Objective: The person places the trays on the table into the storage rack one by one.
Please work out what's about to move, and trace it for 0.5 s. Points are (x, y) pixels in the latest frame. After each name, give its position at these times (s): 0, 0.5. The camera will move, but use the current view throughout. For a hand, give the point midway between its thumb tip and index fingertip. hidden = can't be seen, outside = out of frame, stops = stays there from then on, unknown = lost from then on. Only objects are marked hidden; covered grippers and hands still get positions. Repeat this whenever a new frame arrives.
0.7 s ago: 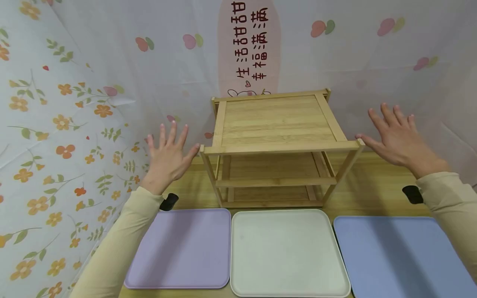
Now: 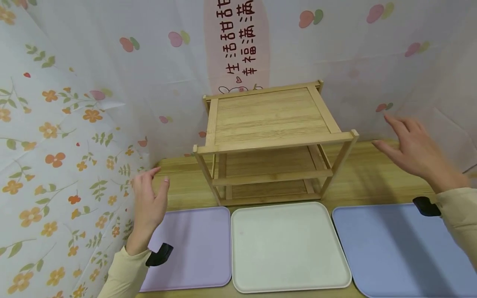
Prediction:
left hand: (166, 174) (231, 213)
right hand: (385, 128) (398, 162)

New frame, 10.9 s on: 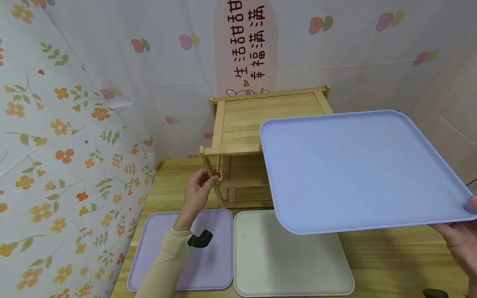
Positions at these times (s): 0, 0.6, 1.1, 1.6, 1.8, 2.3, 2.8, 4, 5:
blue plastic tray: hidden (312, 161) (296, 150) (286, 145) (285, 144) (285, 143) (282, 143) (281, 129) (277, 121)

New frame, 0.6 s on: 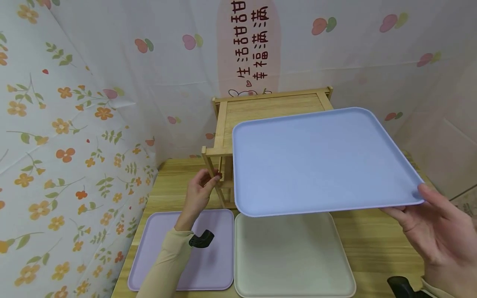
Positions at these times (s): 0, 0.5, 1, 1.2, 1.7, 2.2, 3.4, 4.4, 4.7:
blue plastic tray: (315, 161) (298, 151) (288, 146) (287, 144) (287, 144) (285, 143) (283, 129) (279, 121) (278, 119)
right hand: (415, 174) (386, 165) (369, 159) (365, 159) (367, 173) (358, 179) (348, 157) (341, 145) (339, 143)

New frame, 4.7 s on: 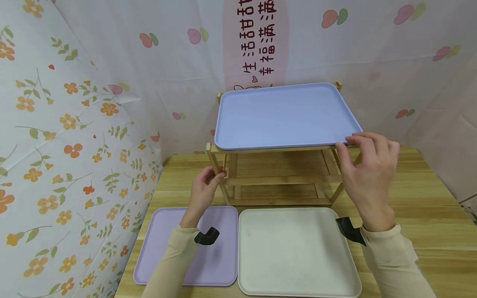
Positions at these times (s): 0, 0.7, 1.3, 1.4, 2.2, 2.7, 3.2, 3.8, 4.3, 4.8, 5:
right hand: (349, 141) (348, 137) (347, 138) (347, 138) (372, 167) (362, 192) (347, 219) (347, 228) (345, 231) stops

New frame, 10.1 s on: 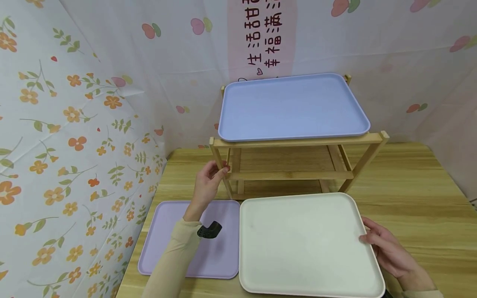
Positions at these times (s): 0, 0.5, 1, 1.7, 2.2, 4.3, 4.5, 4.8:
off-white plastic tray: (307, 244) (309, 244) (308, 237) (305, 227) (301, 218) hidden hidden hidden

